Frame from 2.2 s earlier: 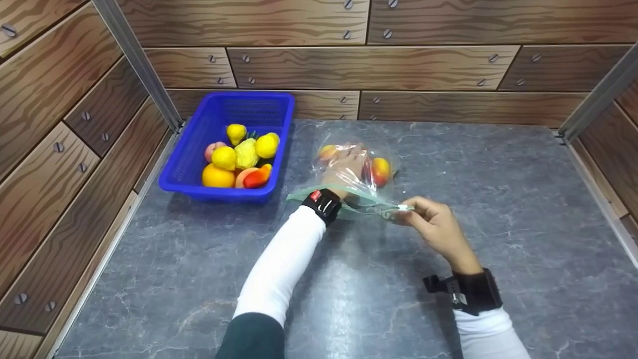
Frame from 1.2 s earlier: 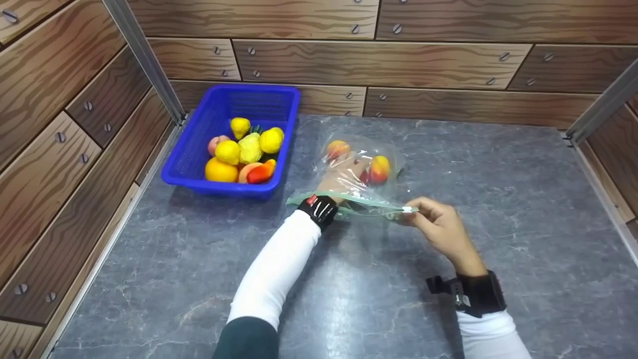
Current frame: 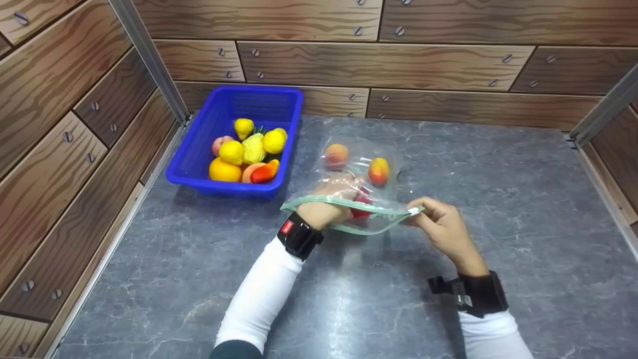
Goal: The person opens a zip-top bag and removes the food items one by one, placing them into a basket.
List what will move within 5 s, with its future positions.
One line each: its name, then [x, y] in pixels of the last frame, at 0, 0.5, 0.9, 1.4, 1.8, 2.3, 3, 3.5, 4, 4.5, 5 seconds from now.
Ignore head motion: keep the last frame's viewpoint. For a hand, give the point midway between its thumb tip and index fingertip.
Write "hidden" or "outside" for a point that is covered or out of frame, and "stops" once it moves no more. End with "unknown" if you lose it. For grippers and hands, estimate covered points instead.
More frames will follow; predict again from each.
red bell pepper: [359, 205] [363, 215] [372, 236] [374, 220] [363, 209] [346, 202] [296, 155] [242, 143] [211, 152] [207, 161] [211, 164]
left hand: [368, 207] [371, 208] [377, 231] [380, 220] [371, 211] [354, 204] [305, 161] [253, 150] [221, 157] [215, 164] [219, 165]

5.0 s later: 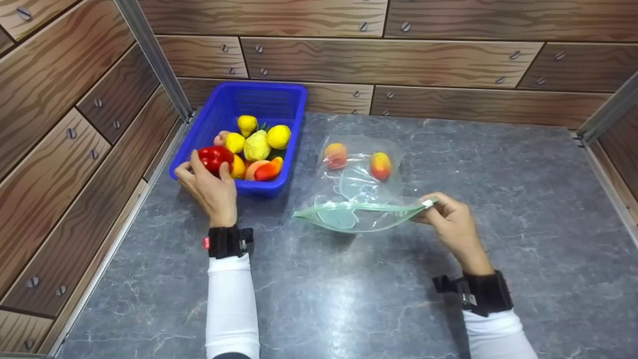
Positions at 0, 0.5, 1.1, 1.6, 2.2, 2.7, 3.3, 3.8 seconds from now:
red bell pepper: [214, 162] [233, 141] [243, 152] stops
left hand: [223, 163] [245, 162] [274, 165] [322, 182] [376, 228] [386, 225] [378, 210] [371, 212]

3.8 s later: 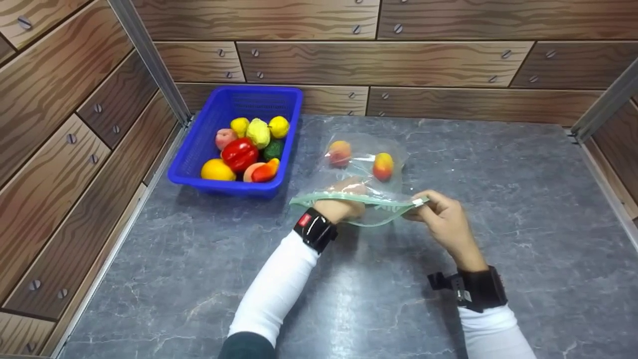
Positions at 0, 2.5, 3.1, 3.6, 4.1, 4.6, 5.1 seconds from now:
red-yellow mango: [383, 167] hidden hidden hidden hidden [356, 209] [355, 214]

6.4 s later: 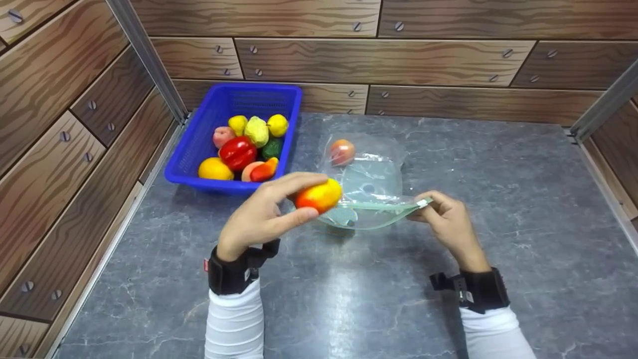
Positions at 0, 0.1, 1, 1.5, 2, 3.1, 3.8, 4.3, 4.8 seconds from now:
red-yellow mango: [319, 196] [312, 187] [227, 144] [211, 154] [207, 154] [209, 147] stops
left hand: [332, 201] [324, 193] [241, 149] [225, 157] [224, 159] [342, 208] [382, 234] [363, 220] [360, 212]

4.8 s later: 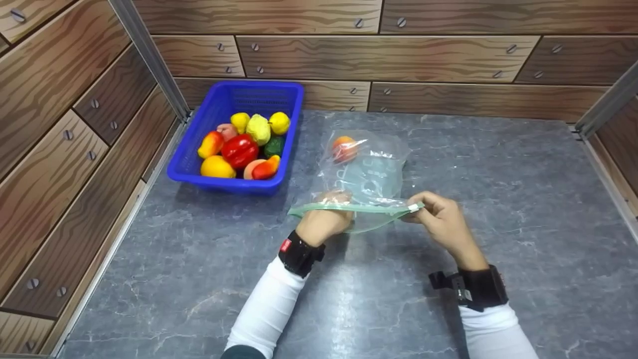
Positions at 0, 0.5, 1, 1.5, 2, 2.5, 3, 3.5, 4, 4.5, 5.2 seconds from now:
clear zip-top bag with green seal: [359, 184] [360, 185] [352, 190] [347, 195] stops
red-yellow peach: [345, 150] [345, 150] [345, 150] [345, 150] [345, 150] [312, 178] [326, 186] [343, 196] [358, 207] [369, 219] [372, 223]

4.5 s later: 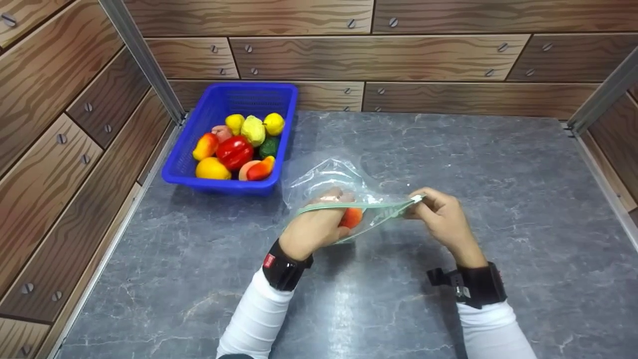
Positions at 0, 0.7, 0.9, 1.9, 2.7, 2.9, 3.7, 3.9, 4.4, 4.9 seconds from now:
red-yellow peach: [349, 215] [351, 219] [349, 218] [342, 213] [318, 182] [306, 169] [262, 143] [252, 140] [245, 132] [252, 130]
left hand: [361, 222] [362, 228] [361, 226] [361, 221] [336, 191] [323, 177] [279, 148] [269, 143] [259, 133] [267, 132]

